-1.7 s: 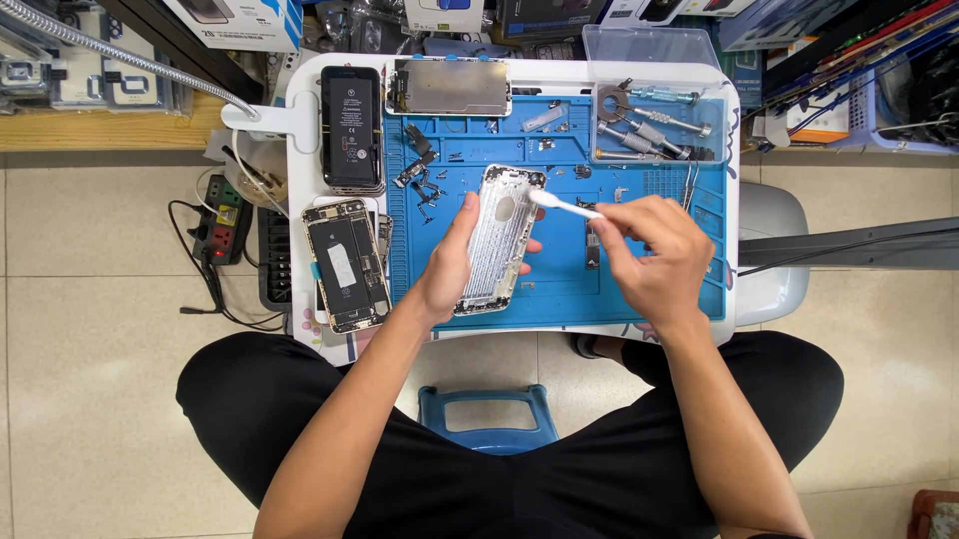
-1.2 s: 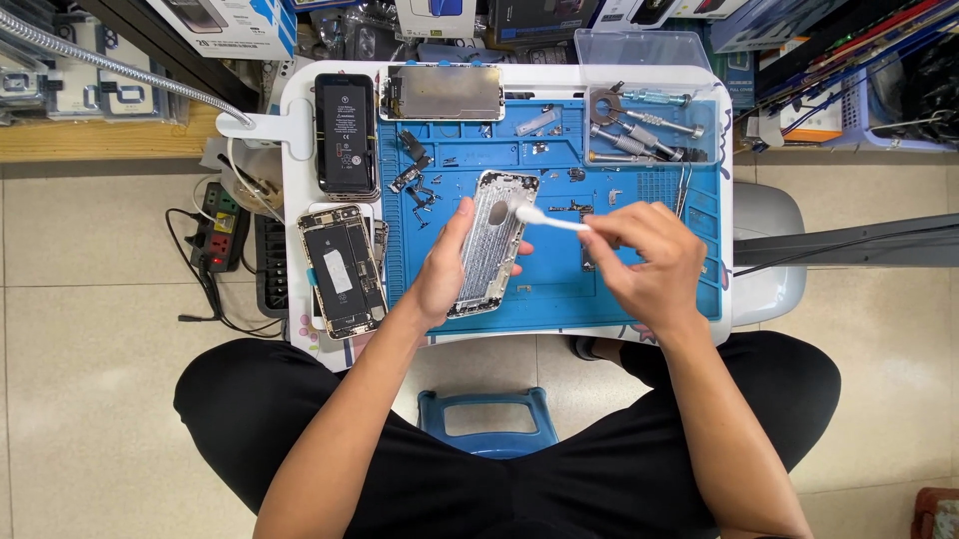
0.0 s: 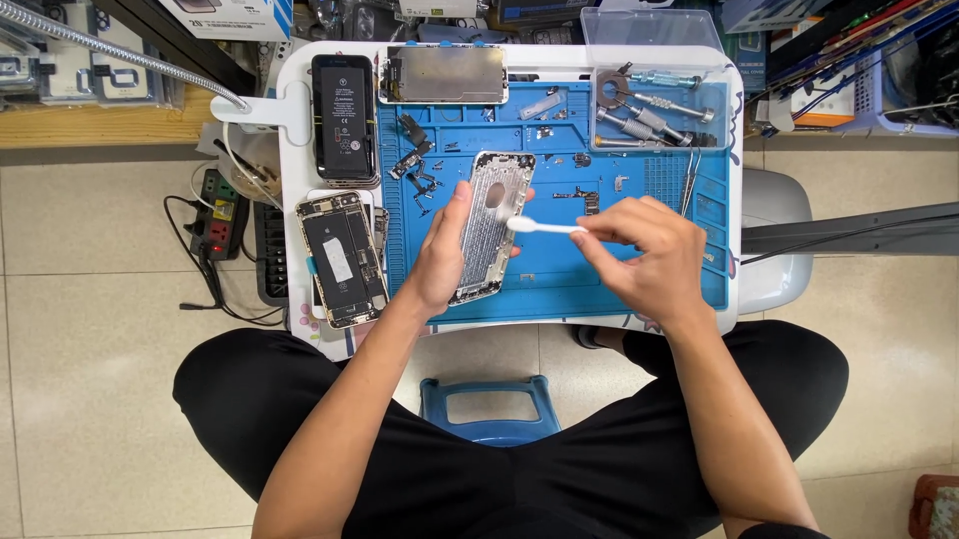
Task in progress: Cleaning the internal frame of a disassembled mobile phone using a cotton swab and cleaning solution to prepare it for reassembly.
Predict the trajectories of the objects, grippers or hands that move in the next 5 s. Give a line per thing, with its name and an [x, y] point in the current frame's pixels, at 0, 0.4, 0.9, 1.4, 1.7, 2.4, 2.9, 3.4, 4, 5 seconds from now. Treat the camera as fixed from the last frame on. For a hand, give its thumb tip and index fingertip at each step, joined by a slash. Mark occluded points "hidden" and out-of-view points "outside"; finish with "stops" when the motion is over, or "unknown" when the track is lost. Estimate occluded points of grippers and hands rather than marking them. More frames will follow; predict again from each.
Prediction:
white toothbrush: [571, 229] [569, 229] [600, 203] [581, 223] [586, 211] [588, 208] [580, 233] [591, 210] [570, 239] [557, 249]
left hand: [473, 176]/[529, 192] [474, 179]/[527, 193] [487, 189]/[538, 206] [481, 180]/[534, 197] [477, 186]/[528, 191] [473, 182]/[526, 183] [485, 186]/[534, 197] [484, 183]/[537, 197] stops
right hand: [582, 221]/[577, 222] [579, 226]/[575, 227] [605, 206]/[602, 208] [589, 220]/[588, 221] [592, 213]/[590, 215] [592, 210]/[589, 208] [589, 224]/[587, 223] [599, 211]/[596, 210] [579, 233]/[577, 235] [564, 249]/[562, 254]

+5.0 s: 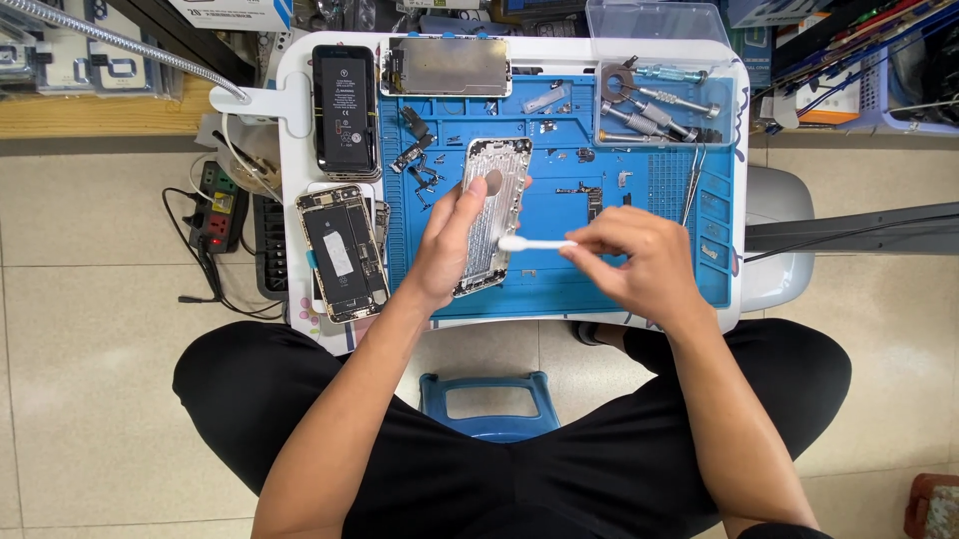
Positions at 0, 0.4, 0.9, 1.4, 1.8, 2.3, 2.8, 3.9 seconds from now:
silver phone back housing: [489, 214] [463, 199] [461, 199] [463, 199] [468, 201] [450, 187] [472, 198] [470, 199]
white toothbrush: [562, 244] [546, 259] [554, 240] [546, 265] [546, 265] [554, 249] [538, 269] [545, 266]
left hand: [482, 177]/[520, 175] [441, 161]/[495, 152] [434, 162]/[485, 144] [429, 165]/[474, 136] [435, 168]/[481, 140] [418, 157]/[464, 128] [432, 170]/[489, 139] [429, 164]/[486, 139]
right hand: [569, 244]/[566, 249] [556, 251]/[555, 257] [560, 244]/[559, 248] [551, 260]/[549, 267] [551, 261]/[549, 266] [556, 252]/[554, 256] [541, 269]/[539, 275] [548, 262]/[548, 269]

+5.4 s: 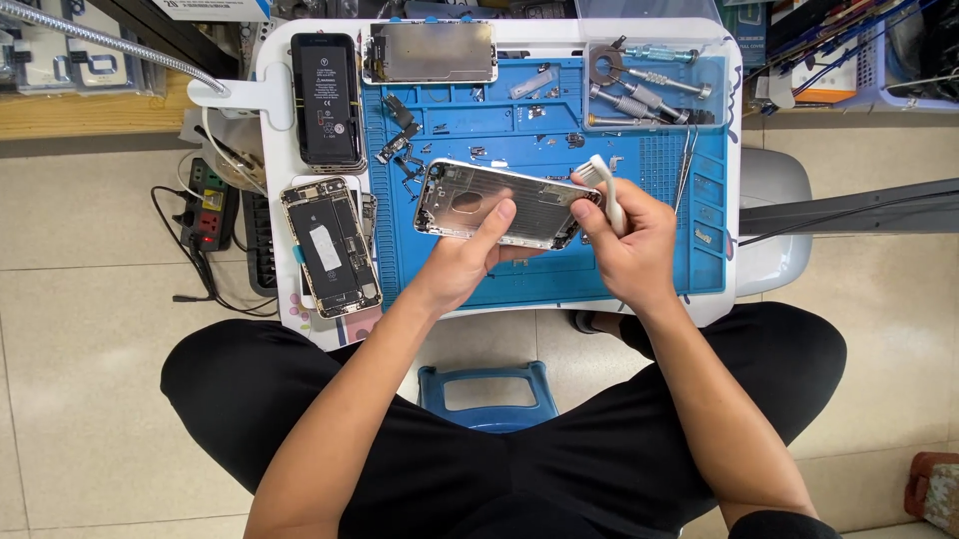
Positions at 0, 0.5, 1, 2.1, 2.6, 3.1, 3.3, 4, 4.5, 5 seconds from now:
silver phone back housing: [505, 205] [447, 174] [469, 180] [466, 180] [519, 193] [500, 207] [498, 201] [508, 205] [506, 205] [500, 205]
white toothbrush: [611, 199] [584, 196] [571, 211] [603, 204] [618, 180] [563, 184] [553, 217] [514, 229] [530, 226] [541, 226]
left hand: [512, 206]/[534, 199] [460, 174]/[492, 167] [481, 189]/[503, 181] [472, 176]/[507, 170] [479, 191]/[483, 155] [458, 198]/[470, 179] stops
right hand: [580, 199]/[577, 187] [594, 194]/[600, 197] [579, 213]/[582, 214] [609, 202]/[614, 201] [588, 186]/[587, 193] [560, 197]/[564, 181] [551, 218]/[561, 213] [525, 226]/[525, 230] [536, 224]/[537, 229] [545, 231]/[548, 234]

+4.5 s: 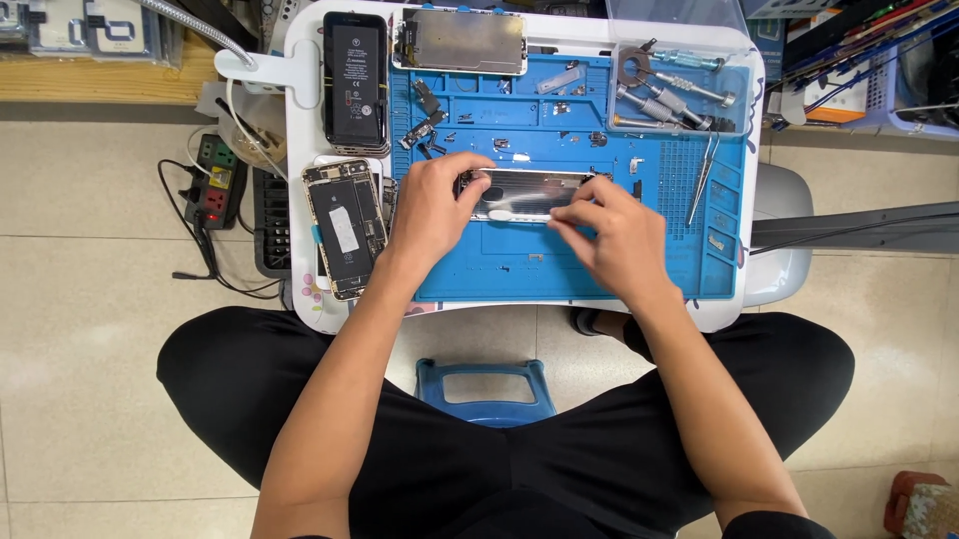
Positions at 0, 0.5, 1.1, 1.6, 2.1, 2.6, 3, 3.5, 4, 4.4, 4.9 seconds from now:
white toothbrush: [550, 219] [562, 219] [548, 224] [575, 220] [600, 218] [611, 219] [606, 218] [614, 219] [581, 224] [567, 224] [533, 228]
right hand: [556, 216]/[558, 222] [565, 224]/[568, 227] [560, 225]/[559, 229] [585, 227]/[584, 227] [609, 223]/[606, 221] [615, 224]/[614, 222] [613, 222]/[611, 221] [617, 222]/[615, 223] [584, 228]/[583, 226] [570, 231]/[568, 229] [540, 233]/[537, 233]

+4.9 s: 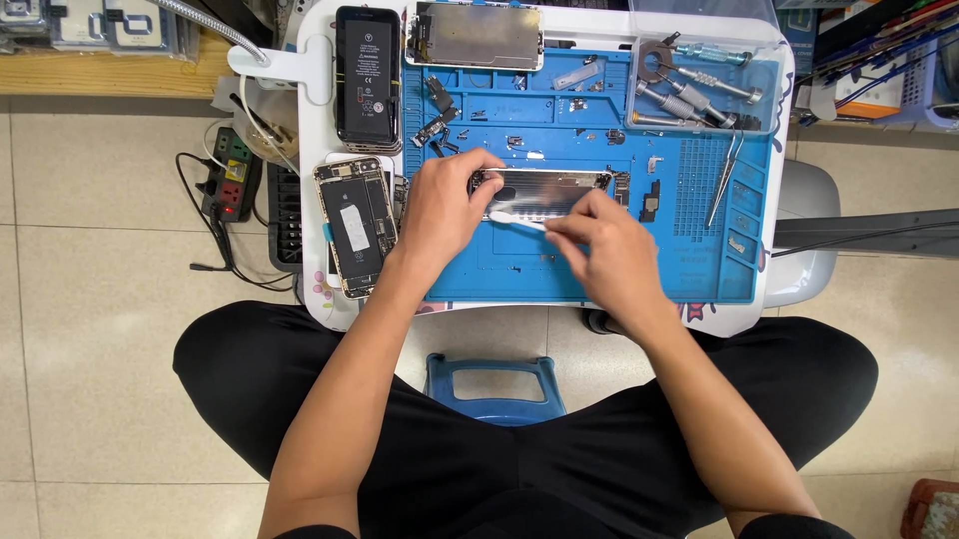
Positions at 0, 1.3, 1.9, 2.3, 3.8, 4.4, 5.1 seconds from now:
white toothbrush: [547, 228] [556, 228] [592, 223] [595, 222] [583, 228] [626, 223] [585, 223]
right hand: [554, 233]/[551, 233] [567, 234]/[563, 233] [594, 233]/[593, 232] [596, 229]/[594, 228] [592, 235]/[590, 233] [631, 230]/[628, 227] [596, 229]/[593, 227]

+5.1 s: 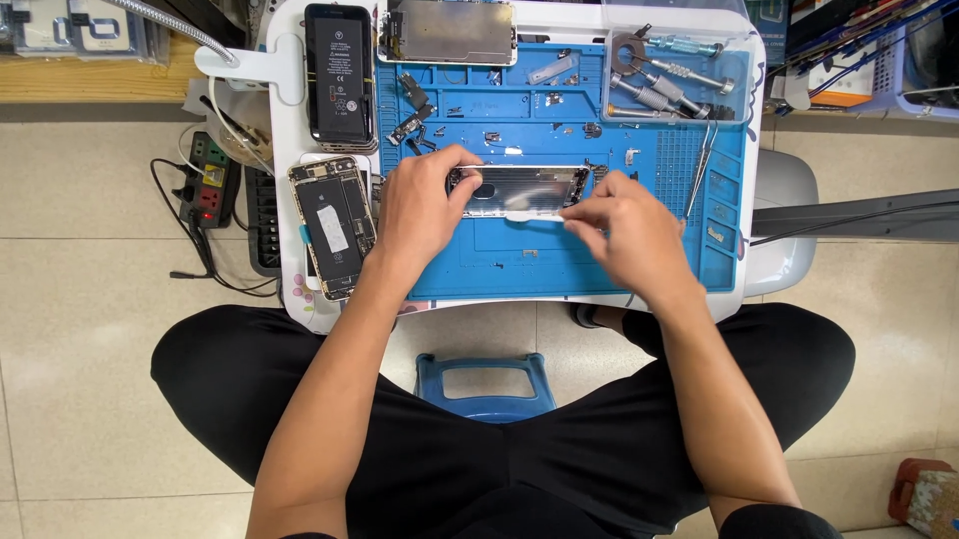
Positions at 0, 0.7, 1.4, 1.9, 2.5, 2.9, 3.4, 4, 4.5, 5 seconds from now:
white toothbrush: [565, 219] [532, 225] [573, 213] [566, 195] [579, 187] [567, 192] [581, 186] [648, 162] [605, 194] [596, 177]
left hand: [472, 185]/[478, 177] [470, 183]/[478, 172] [469, 184]/[478, 173] [470, 182]/[477, 171] [470, 183]/[477, 170] [472, 182]/[479, 170] [470, 184]/[478, 172] [474, 185]/[484, 172] [498, 164]/[490, 106] [465, 154]/[542, 156]
right hand: [575, 224]/[573, 222] [541, 230]/[537, 232] [578, 213]/[577, 214] [569, 203]/[568, 204] [587, 187]/[585, 189] [578, 190]/[576, 192] [591, 184]/[588, 187] [644, 170]/[639, 166] [581, 186]/[573, 186] [604, 190]/[596, 180]

